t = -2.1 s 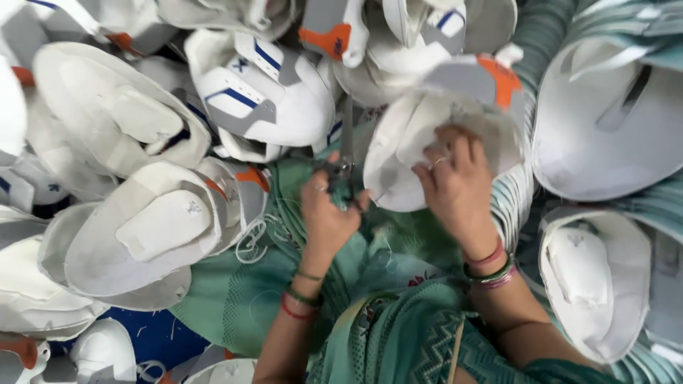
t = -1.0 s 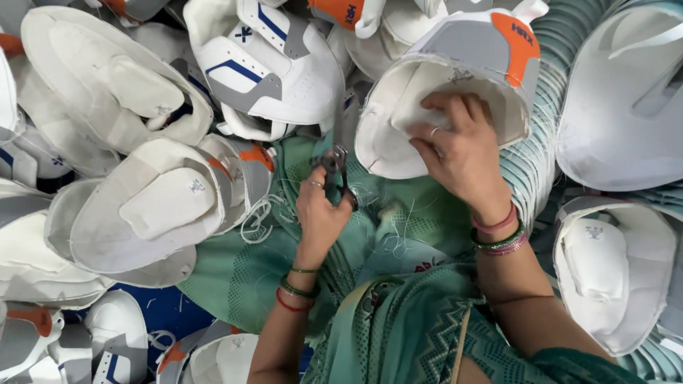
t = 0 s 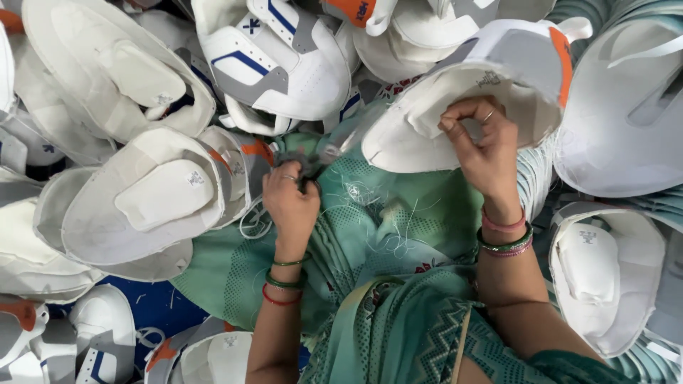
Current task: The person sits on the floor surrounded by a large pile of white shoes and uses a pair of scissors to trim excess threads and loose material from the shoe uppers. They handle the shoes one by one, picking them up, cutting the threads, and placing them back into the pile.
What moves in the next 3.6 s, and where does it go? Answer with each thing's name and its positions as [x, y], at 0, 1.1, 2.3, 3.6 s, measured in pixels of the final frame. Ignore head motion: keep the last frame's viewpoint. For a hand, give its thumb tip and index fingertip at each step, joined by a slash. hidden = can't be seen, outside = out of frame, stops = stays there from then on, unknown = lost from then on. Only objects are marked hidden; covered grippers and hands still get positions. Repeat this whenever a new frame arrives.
metal scissors: [323, 157] [144, 193] [323, 209] [313, 221]
white shoe upper with grey, blue and orange trim: [472, 96] [256, 140] [326, 97] [355, 120]
left hand: [307, 179]/[305, 165] [231, 204]/[221, 227] [301, 244]/[289, 225] [303, 269]/[297, 249]
right hand: [443, 125]/[448, 120] [359, 116]/[316, 103] [406, 92]/[381, 54] [372, 157]/[362, 142]

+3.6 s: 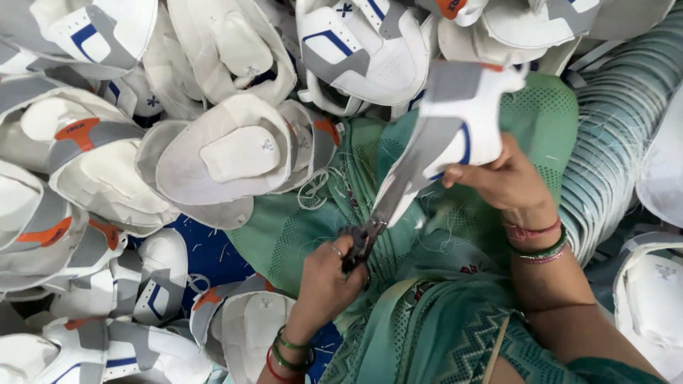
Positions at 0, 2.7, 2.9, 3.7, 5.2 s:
metal scissors: [377, 222] [345, 201] [380, 185] [377, 174] [478, 238]
white shoe upper with grey, blue and orange trim: [454, 133] [216, 25] stops
white shoe upper with grey and blue panels: [224, 151] hidden [475, 52] [497, 101] [526, 138]
left hand: [359, 266]/[357, 245] [366, 238]/[355, 228] [395, 250]/[387, 231] [388, 230]/[397, 208] [453, 291]/[467, 280]

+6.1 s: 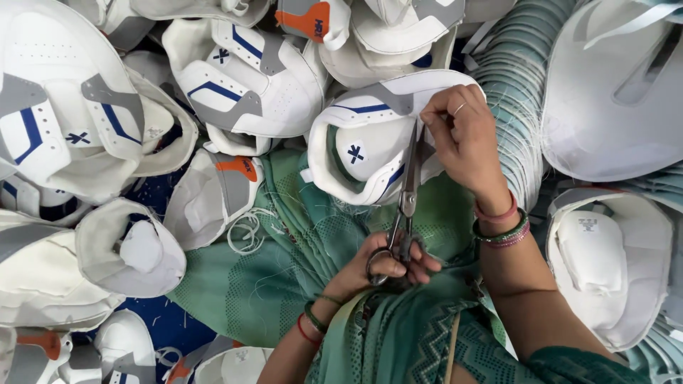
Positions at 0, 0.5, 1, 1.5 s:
metal scissors: [407, 208] [361, 228] [331, 171] [330, 131]
white shoe upper with grey and blue panels: [393, 137] [392, 133] [521, 100] [461, 115]
left hand: [401, 269]/[415, 257] [392, 270]/[392, 248] [403, 215]/[370, 170] [376, 167]/[358, 173]
right hand: [426, 116]/[432, 115] [408, 149]/[414, 115] [500, 96]/[508, 81] [466, 153]/[470, 137]

